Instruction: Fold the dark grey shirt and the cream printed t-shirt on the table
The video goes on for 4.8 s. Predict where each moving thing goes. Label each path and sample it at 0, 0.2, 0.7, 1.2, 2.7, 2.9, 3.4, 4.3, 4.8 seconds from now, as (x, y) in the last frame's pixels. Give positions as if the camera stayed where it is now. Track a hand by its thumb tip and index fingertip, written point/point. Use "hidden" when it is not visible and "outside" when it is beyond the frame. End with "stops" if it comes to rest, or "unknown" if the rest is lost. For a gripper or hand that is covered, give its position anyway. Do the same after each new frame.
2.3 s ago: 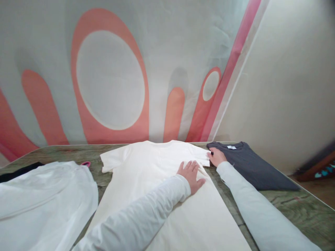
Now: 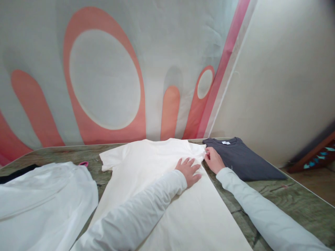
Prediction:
right hand: (207, 156)/(205, 151) (206, 156)/(205, 153) (205, 157)/(202, 153) (194, 160)/(190, 152) (190, 151)/(190, 148) (204, 146)/(203, 145) (204, 149)/(203, 148) (203, 194)/(201, 176) (198, 205)/(192, 185)

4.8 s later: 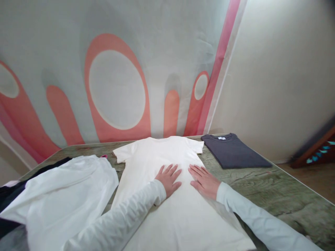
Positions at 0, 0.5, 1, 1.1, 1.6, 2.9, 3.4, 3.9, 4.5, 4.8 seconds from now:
left hand: (181, 183)/(182, 171) (182, 180)/(180, 166) (145, 159)/(141, 152) (140, 160)/(137, 154) (131, 156)/(129, 151) (144, 172)/(138, 161) (134, 158)/(133, 158) (134, 155)/(133, 156) (133, 154)/(131, 156) (135, 157)/(133, 159)
right hand: (193, 183)/(189, 170) (194, 181)/(192, 167) (201, 186)/(201, 173) (204, 189)/(205, 181) (192, 153)/(195, 149) (193, 166)/(196, 157) stops

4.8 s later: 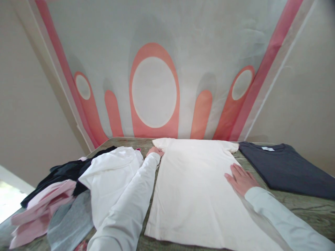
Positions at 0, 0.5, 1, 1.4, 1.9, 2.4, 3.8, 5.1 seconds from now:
cream t-shirt: (195, 177) (195, 177) (198, 175) (198, 175) (198, 175) (198, 175) (192, 176) (192, 171)
left hand: (164, 153)/(161, 154) (162, 153)/(161, 154) (177, 155)/(174, 150) (179, 161)/(172, 151) (180, 186)/(178, 171) (173, 197)/(173, 178) (249, 186)/(238, 169) unknown
right hand: (227, 175)/(231, 167) (228, 175)/(232, 167) (227, 174)/(231, 165) (227, 174)/(231, 166) (222, 181)/(224, 169) (235, 206)/(234, 186) (241, 157)/(246, 153) (238, 167)/(241, 173)

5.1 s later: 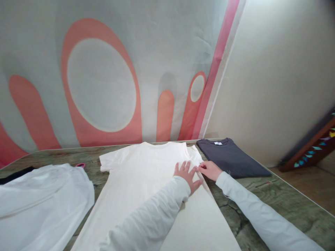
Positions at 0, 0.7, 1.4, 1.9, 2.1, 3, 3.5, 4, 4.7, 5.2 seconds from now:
right hand: (198, 168)/(201, 172) (199, 167)/(202, 172) (198, 167)/(199, 170) (200, 166)/(201, 169) (200, 167)/(201, 169) (200, 166)/(200, 166) (200, 172)/(197, 169) (196, 172)/(190, 165) (199, 175)/(192, 168) (203, 171)/(194, 166)

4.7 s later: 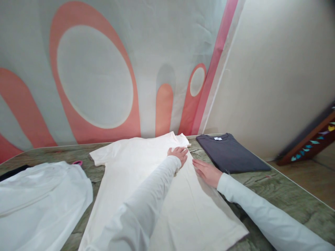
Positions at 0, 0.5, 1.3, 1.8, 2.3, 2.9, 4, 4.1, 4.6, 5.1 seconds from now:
right hand: (198, 171)/(191, 164) (202, 167)/(193, 161) (223, 189)/(206, 181) (265, 242)/(233, 222) (260, 239)/(228, 216) (264, 233)/(231, 210) (194, 164)/(187, 158) (187, 160)/(183, 154) (195, 147)/(193, 143) (197, 142)/(196, 141)

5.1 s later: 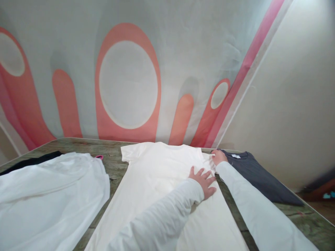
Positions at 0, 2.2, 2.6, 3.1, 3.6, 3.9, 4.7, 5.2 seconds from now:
cream t-shirt: (169, 185) (164, 190) (164, 190) (164, 190) (164, 190) (164, 190) (161, 195) (159, 196)
left hand: (218, 189)/(218, 178) (193, 172)/(190, 172) (155, 157)/(152, 150) (159, 153)/(158, 147) (153, 159)/(153, 151) (149, 170)/(147, 160) (126, 173)/(133, 167) (123, 165)/(122, 163)
right hand: (214, 156)/(212, 154) (181, 161)/(180, 154) (180, 161)/(180, 154) unknown

